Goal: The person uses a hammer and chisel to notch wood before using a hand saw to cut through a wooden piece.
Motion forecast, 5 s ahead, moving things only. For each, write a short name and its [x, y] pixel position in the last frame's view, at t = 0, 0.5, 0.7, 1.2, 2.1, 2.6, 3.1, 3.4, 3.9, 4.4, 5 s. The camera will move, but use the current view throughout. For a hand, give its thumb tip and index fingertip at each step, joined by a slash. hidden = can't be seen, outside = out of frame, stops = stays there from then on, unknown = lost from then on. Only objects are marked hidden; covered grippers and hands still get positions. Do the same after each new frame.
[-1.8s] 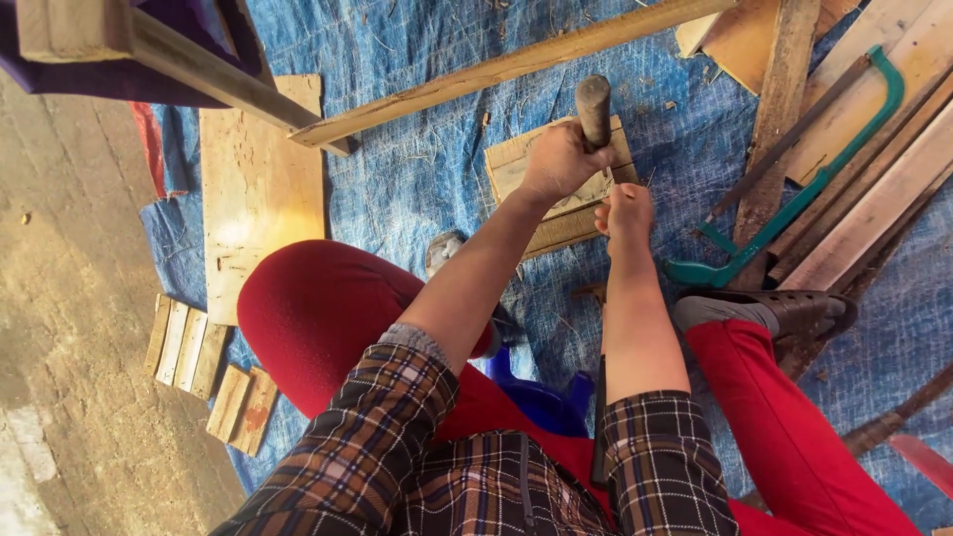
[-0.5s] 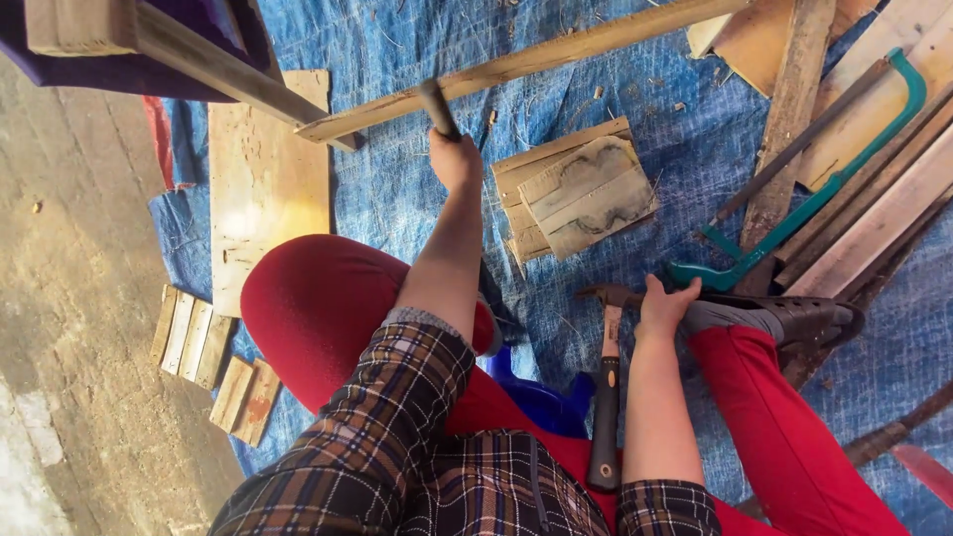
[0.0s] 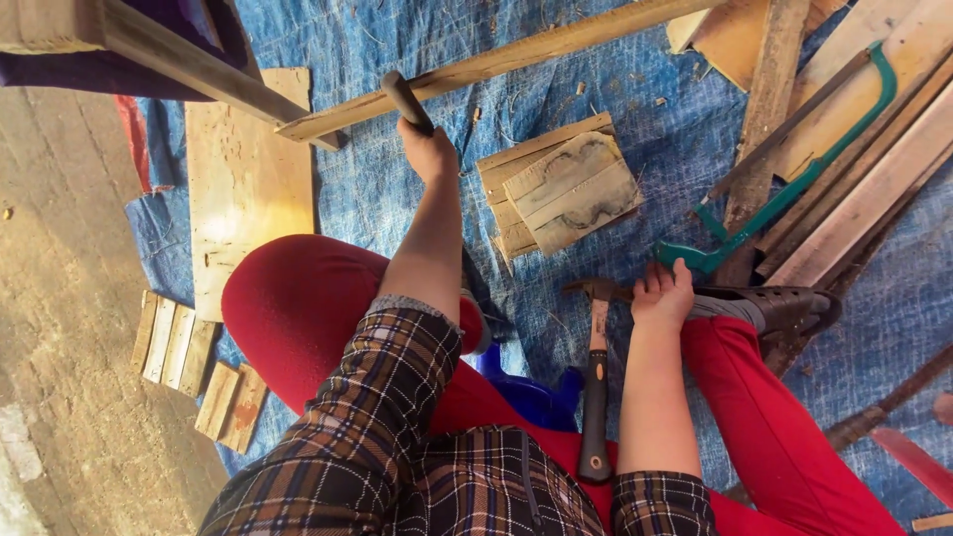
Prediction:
green hacksaw: [812, 171] [822, 175] [798, 180] [738, 184] [661, 230] [662, 237] [665, 245] [661, 278] [674, 215] [672, 167] [672, 153]
small wooden panel with smudged curved outline: [573, 191] [573, 191] [573, 191] [574, 187] [585, 172] [583, 178] [589, 184] [591, 178] [594, 188] [590, 147] [595, 154]
left hand: [439, 127]/[413, 114] [441, 118]/[411, 108] [443, 122]/[392, 125] [603, 243]/[596, 170] [607, 224]/[602, 167] [603, 231]/[607, 178] [602, 231]/[611, 183] [613, 230]/[615, 181] [604, 234]/[615, 183] [606, 204]/[606, 145] [602, 208]/[603, 150]
right hand: [678, 256]/[676, 265] [737, 252]/[742, 255] [709, 265]/[751, 253] [692, 298]/[688, 310] [660, 341]/[619, 346] [662, 342]/[622, 344] [650, 335]/[615, 335] [649, 397]/[615, 400] [663, 313]/[631, 317] [671, 292]/[639, 298] [662, 264]/[633, 278]

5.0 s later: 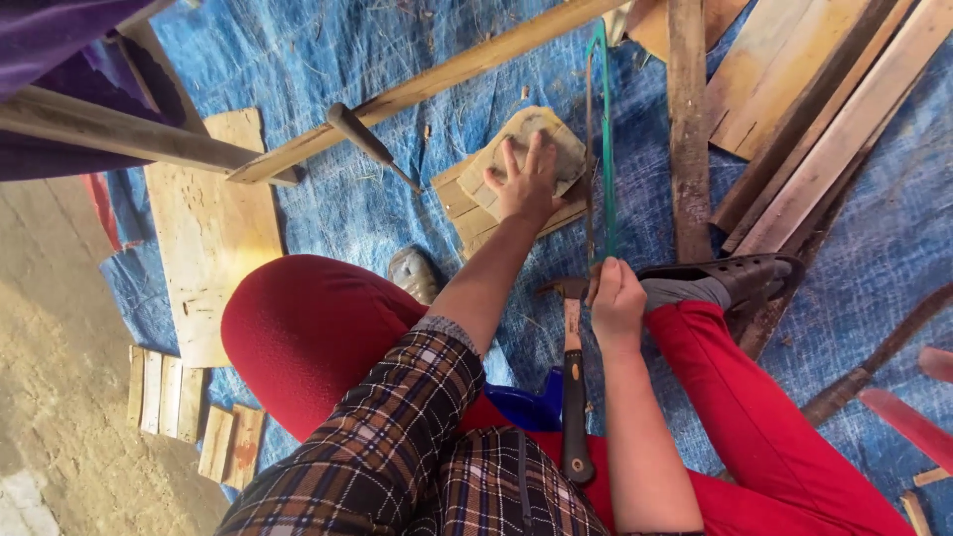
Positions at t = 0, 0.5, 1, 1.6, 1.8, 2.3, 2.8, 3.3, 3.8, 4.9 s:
green hacksaw: [605, 152] [602, 195] [617, 193] [622, 181] [642, 184] [619, 259] [615, 266] [607, 213] [605, 204] [619, 204]
small wooden panel with smudged curved outline: [524, 165] [523, 164] [531, 181] [537, 182] [537, 185] [535, 181] [530, 183] [524, 189] [525, 201] [531, 188]
left hand: [561, 206]/[553, 149] [556, 207]/[552, 152] [560, 216]/[565, 171] [572, 206]/[571, 169] [568, 198]/[570, 171] [568, 194]/[569, 167] [561, 237]/[573, 162] [558, 233]/[561, 163] [538, 236]/[555, 181] [559, 223]/[570, 163]
right hand: [615, 260]/[590, 276] [609, 312]/[584, 326] [614, 282]/[581, 290] [620, 292]/[592, 296] [635, 300]/[603, 300] [620, 373]/[594, 382] [626, 372]/[596, 375] [617, 305]/[590, 313] [610, 304]/[594, 319] [617, 289]/[619, 278]

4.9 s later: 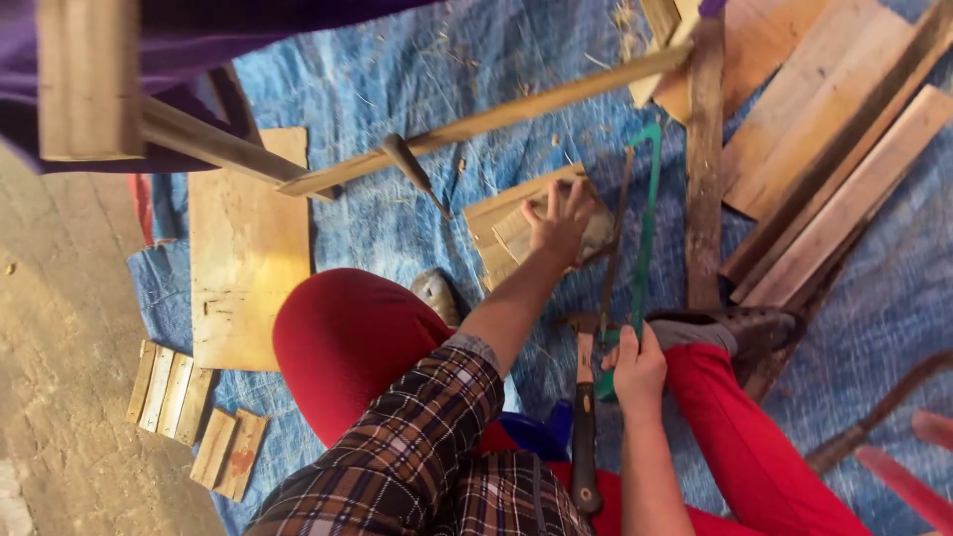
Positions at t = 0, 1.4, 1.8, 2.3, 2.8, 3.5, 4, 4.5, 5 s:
green hacksaw: [637, 250] [655, 226] [654, 258] [648, 289] [646, 271] [643, 279] [636, 206] [644, 227] [725, 221]
small wooden panel with smudged curved outline: [554, 226] [557, 224] [556, 224] [556, 223] [557, 224] [555, 226] [564, 234] [566, 236] [568, 240]
left hand: [576, 262]/[592, 208] [574, 268]/[589, 206] [575, 268]/[590, 207] [576, 267]/[588, 206] [577, 271]/[589, 207] [575, 270]/[590, 210] [590, 270]/[587, 216] [591, 277]/[592, 222] [596, 279]/[586, 223]
right hand: [629, 329]/[630, 319] [636, 308]/[640, 293] [632, 344]/[638, 323] [629, 391]/[634, 367] [624, 379]/[631, 354] [630, 381]/[634, 358] [632, 298]/[642, 276] [648, 310]/[657, 291] [685, 317]/[711, 301]

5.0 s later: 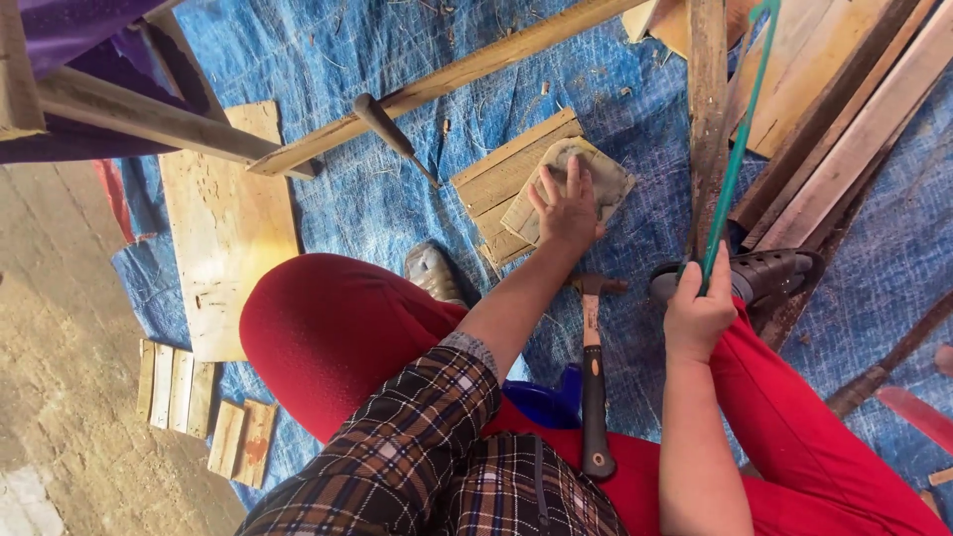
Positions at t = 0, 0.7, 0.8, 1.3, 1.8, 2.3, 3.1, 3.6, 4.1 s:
wooden-handled chisel: [395, 138] [395, 138] [395, 138] [391, 130] [446, 78] [566, 127] [591, 148] [595, 148] [585, 148]
green hacksaw: [737, 149] [680, 156] [678, 155] [679, 149] [664, 154] stops
small wooden panel with smudged curved outline: [567, 195] [545, 187] [529, 178] stops
left hand: [601, 233]/[585, 174] [579, 221]/[568, 171] [549, 186]/[516, 151] [429, 130]/[404, 143] [475, 99]/[463, 97] [579, 161]/[572, 136] [595, 181]/[610, 146] [591, 178]/[618, 135] [589, 180]/[609, 160]
right hand: [699, 262]/[726, 242] [604, 263]/[639, 233] [605, 262]/[638, 233] [593, 245]/[615, 218] [580, 225]/[613, 194] [579, 311]/[605, 291] [571, 328]/[598, 299] [573, 330]/[606, 302] [575, 325]/[598, 307]

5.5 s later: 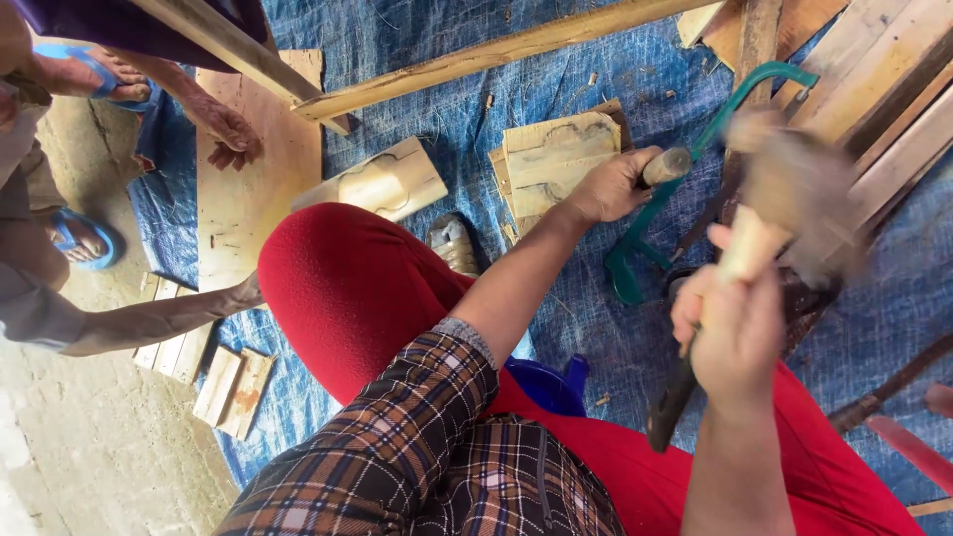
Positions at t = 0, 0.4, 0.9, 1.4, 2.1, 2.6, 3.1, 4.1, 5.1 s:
wooden-handled chisel: [660, 170] [662, 174] [668, 185] [667, 180] [697, 215] [681, 241] [642, 244] [697, 236] [684, 207]
claw hammer with black grip: [730, 283] [755, 275] [728, 305] [623, 365] [597, 384] stops
small wooden panel with smudged curved outline: [561, 164] [561, 164] [561, 164] [561, 164] [561, 164] [561, 164] [559, 168] [573, 179] [564, 176]
left hand: [655, 193]/[678, 165] [655, 200]/[677, 165] [662, 195]/[677, 171] [668, 203]/[666, 170] [695, 238]/[712, 200] [673, 198]/[665, 173] [587, 202]/[580, 162] [549, 190]/[522, 161] [590, 222]/[605, 192]
right hand: [728, 274]/[717, 235] [762, 271]/[739, 230] [743, 298]/[702, 283] [608, 336]/[622, 330] [653, 233]/[699, 204] [671, 232]/[688, 224] [621, 243]/[646, 224] [706, 240]/[725, 231] [682, 203]/[696, 196]

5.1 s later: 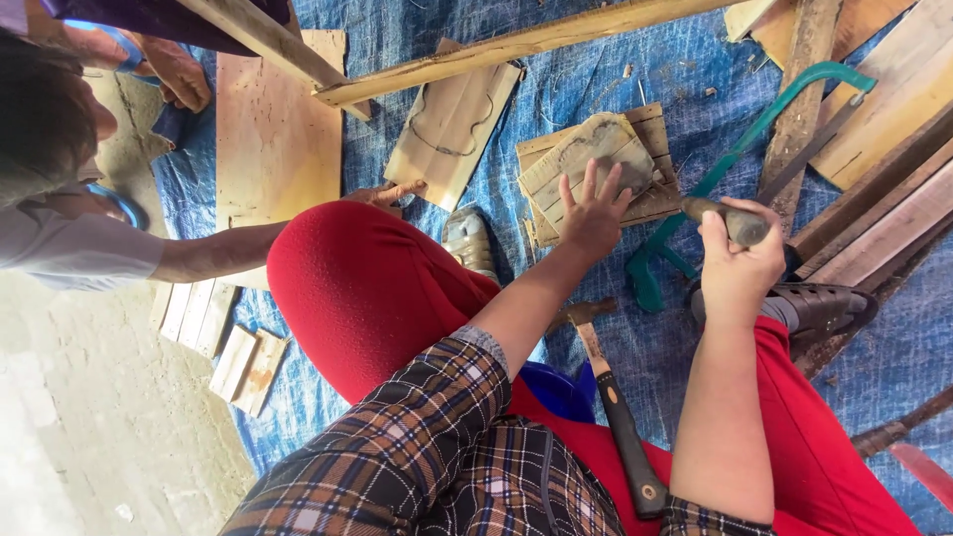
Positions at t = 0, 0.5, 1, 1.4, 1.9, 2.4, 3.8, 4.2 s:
wooden-handled chisel: [715, 216] [728, 168] [742, 182] [721, 164] [721, 171] [715, 176] [691, 142] [689, 145]
claw hammer with black grip: [609, 393] [609, 393] [609, 394] [667, 378] [896, 366] [885, 335] [788, 269] [844, 291]
left hand: [612, 223]/[630, 192] [711, 184]/[729, 147] [729, 192]/[732, 170] [713, 182]/[715, 153] [713, 188]/[718, 156] [707, 189]/[711, 161] [691, 170]/[687, 143] [689, 171]/[683, 147]
right hand: [713, 212]/[730, 206] [701, 162]/[741, 156] [579, 363]/[590, 366] [642, 363]/[636, 342] [866, 362]/[862, 337] [865, 326]/[858, 302] [758, 266]/[784, 226] [813, 294]/[807, 271]

